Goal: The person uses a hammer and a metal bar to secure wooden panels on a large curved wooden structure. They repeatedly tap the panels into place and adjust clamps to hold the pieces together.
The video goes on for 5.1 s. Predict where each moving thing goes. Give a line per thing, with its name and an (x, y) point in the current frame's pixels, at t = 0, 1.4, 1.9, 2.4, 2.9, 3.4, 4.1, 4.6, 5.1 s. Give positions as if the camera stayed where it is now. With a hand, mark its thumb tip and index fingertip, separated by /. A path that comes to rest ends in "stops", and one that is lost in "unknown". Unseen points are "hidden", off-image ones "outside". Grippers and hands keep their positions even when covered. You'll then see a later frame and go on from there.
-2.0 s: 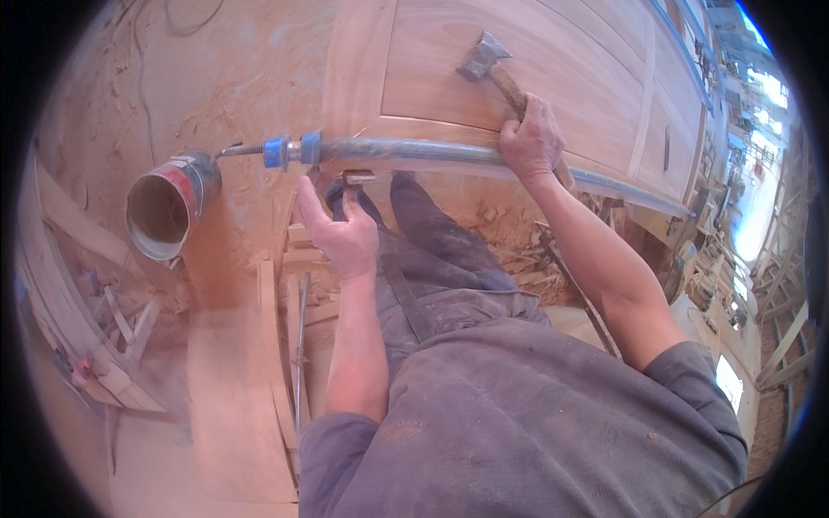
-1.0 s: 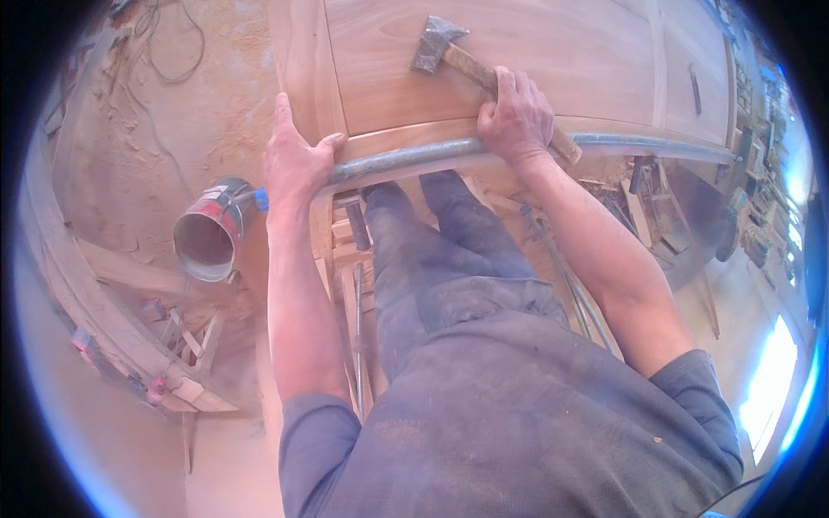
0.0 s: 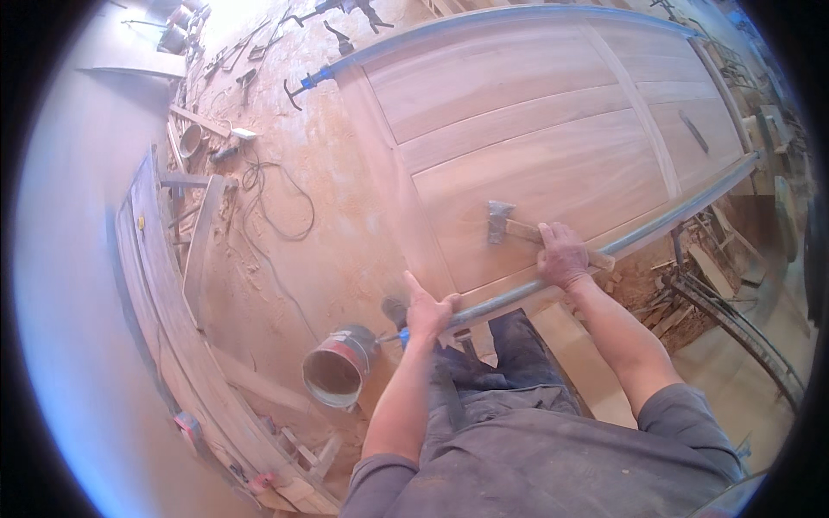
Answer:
hatchet with wooden handle: (521, 229) (508, 281) (447, 205) (493, 160) (373, 105) (336, 129) stops
left hand: (455, 298)/(402, 276) (236, 295)/(235, 286) (242, 272)/(242, 262) (197, 273)/(200, 276) (197, 223)/(199, 219) (189, 90)/(191, 88) (197, 47)/(198, 51) outside outside
right hand: (546, 250)/(543, 227) (435, 304)/(441, 308) (379, 215)/(380, 223) (460, 124)/(457, 122) (308, 97)/(311, 98) (286, 126)/(294, 129) outside outside outside

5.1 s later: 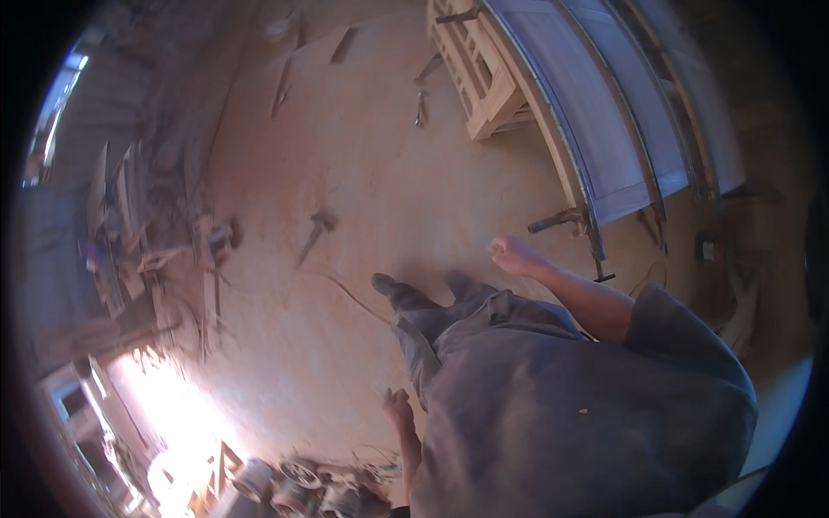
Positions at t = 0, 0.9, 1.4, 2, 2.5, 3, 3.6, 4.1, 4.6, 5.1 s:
small sledgehammer with long handle: (317, 232) (317, 232) (316, 233) (309, 252) (299, 184) (337, 51) (605, 137) (664, 153) (643, 152) (657, 159)
long silver ring wrench: (427, 69) (427, 69) (423, 66) (388, 90) (353, 78) (451, 80) (618, 344) (646, 343) (677, 284) (684, 216)
left hand: (398, 388)/(387, 387) (296, 184)/(291, 185) (313, 223)/(300, 236) (318, 241)/(306, 248) (312, 188)/(307, 189) (330, 60)/(321, 65) (588, 133)/(587, 118) (647, 170)/(649, 157) (627, 173)/(624, 155) (683, 204)/(679, 184)
right hand: (494, 255)/(490, 247) (410, 111)/(411, 113) (417, 88)/(422, 83) (393, 103)/(395, 104) (366, 102)/(364, 107) (391, 137)/(388, 150) (579, 359)/(570, 361) (619, 367)/(615, 371) (665, 295)/(659, 301) (674, 230)/(669, 235)

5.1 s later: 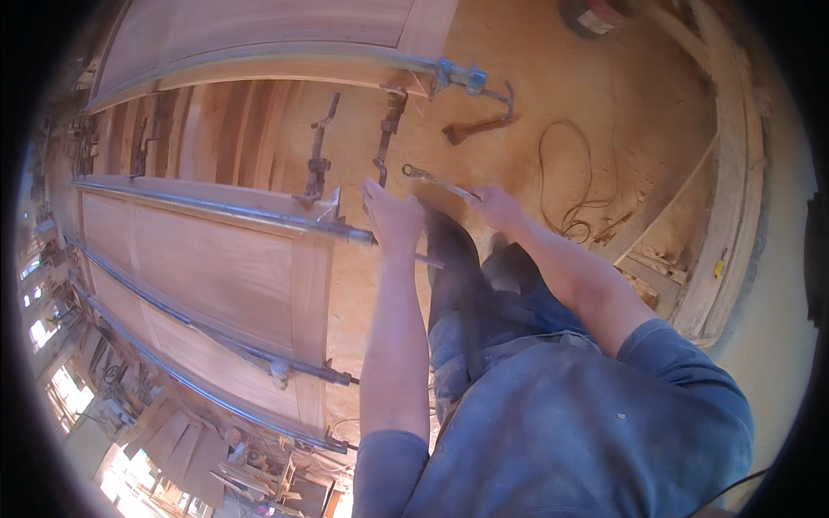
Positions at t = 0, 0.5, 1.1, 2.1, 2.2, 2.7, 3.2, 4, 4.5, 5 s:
long silver ring wrench: (444, 185) (407, 179) (427, 193) (467, 177) (442, 161) (342, 146) (352, 150) (327, 163) (336, 173) (334, 167)
rusty clamp screw with crank handle: (386, 139) (386, 140) (385, 140) (391, 153) (393, 155) (395, 154) (404, 142) (372, 149) (374, 150) (378, 144)
left hand: (406, 203)/(364, 185) (378, 191)/(360, 166) (379, 188)/(382, 177) (373, 159)/(377, 171) (370, 159)/(379, 167) (379, 185)/(407, 184) (424, 162)/(428, 153) (392, 164)/(394, 156) (381, 170)/(390, 159) (381, 169)/(386, 162)
right hand: (467, 199)/(472, 203) (434, 185)/(434, 186) (456, 208)/(461, 212) (499, 202)/(508, 202) (493, 180)/(499, 176) (343, 105)/(350, 105) (325, 131)/(336, 131) (298, 162)/(301, 158) (308, 164)/(312, 163) (300, 168)/(301, 166)

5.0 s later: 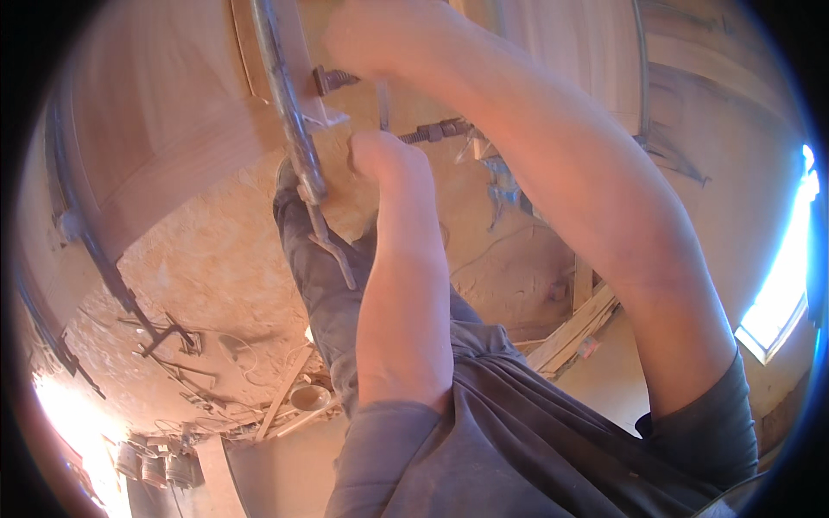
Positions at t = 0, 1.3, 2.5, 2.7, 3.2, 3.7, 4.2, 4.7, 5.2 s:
long silver ring wrench: (383, 104) (431, 106) (441, 154) (438, 158) (425, 167) (424, 187) (445, 171) (434, 172) (417, 126)
rusty clamp screw with crank handle: (418, 135) (426, 146) (428, 136) (430, 141) (419, 143) (416, 138) (425, 144) (427, 134) (418, 152)
left hand: (365, 137)/(369, 134) (365, 155)/(387, 144) (353, 148)/(367, 140) (367, 150)/(384, 140) (371, 148)/(385, 133) (371, 150)/(379, 128) (407, 225)/(415, 218) (66, 201)/(72, 221) (66, 245)/(61, 235)
right hand: (367, 60)/(362, 58) (488, 89)/(494, 93) (487, 175)/(498, 181) (482, 177)/(494, 185) (493, 213)/(494, 209) (479, 254)/(482, 244) (487, 204)/(477, 180) (468, 201)/(468, 177) (452, 178)/(442, 155)

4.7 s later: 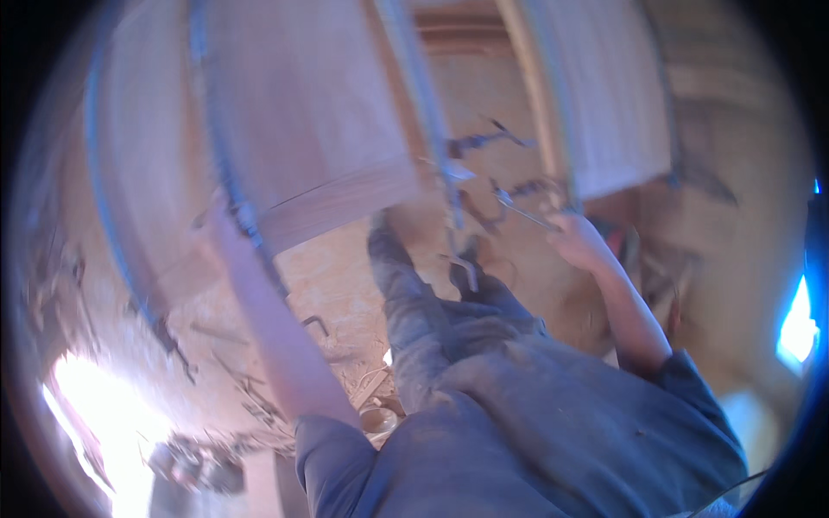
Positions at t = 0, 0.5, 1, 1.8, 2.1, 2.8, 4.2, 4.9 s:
small sledgehammer with long handle: (231, 207) (202, 206) (261, 263) (677, 336) (650, 327) (709, 220) (687, 170) (683, 167)
long silver ring wrench: (528, 216) (517, 185) (377, 143) (377, 143) (377, 143) (377, 143) hidden hidden
left hand: (226, 188)/(232, 206) (205, 226)/(198, 217) (256, 284)/(245, 268) (690, 370)/(703, 362) (736, 379)/(735, 372) (626, 186)/(606, 200) (614, 182)/(596, 184) (615, 185)/(596, 187)
right hand: (550, 236)/(549, 220) (541, 220)/(533, 205) (534, 228)/(512, 235) (637, 351)/(633, 347) (642, 337)/(640, 336) (703, 231)/(704, 234) (691, 185)/(689, 187) (686, 187)/(690, 191)

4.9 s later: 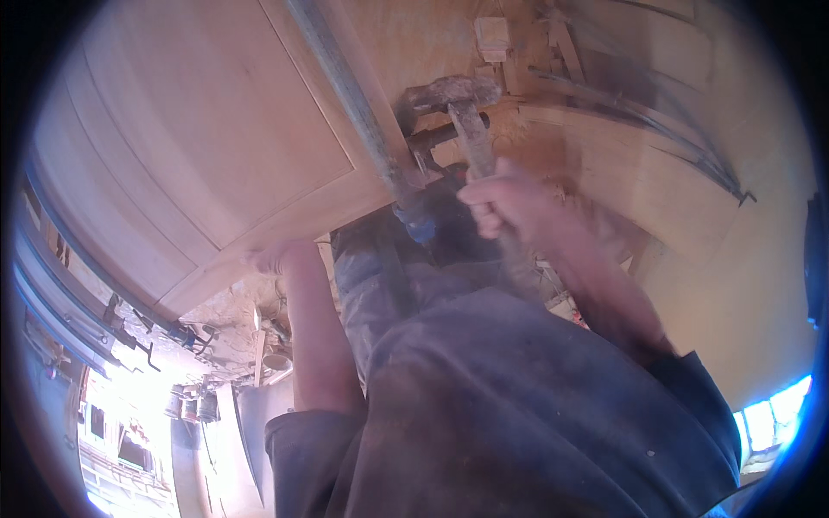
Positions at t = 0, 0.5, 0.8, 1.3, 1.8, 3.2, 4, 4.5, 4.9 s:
small sledgehammer with long handle: (470, 129) (580, 111) (464, 135) (573, 122) (467, 139) (495, 198) (604, 111) (447, 135) (445, 132)
left hand: (245, 239)/(253, 225) (247, 252)/(249, 239) (240, 250)/(246, 234) (240, 249)/(244, 228) (238, 244)/(249, 223) (228, 230)/(233, 217) (244, 245)/(247, 234) (255, 230)/(259, 225) (261, 235)/(265, 222)
right hand: (465, 194)/(483, 203) (571, 139)/(586, 146) (456, 197)/(473, 200) (567, 156)/(581, 163) (458, 216)/(472, 211) (481, 258)/(484, 248) (566, 129)/(569, 136) (451, 198)/(462, 192) (447, 194)/(464, 196)

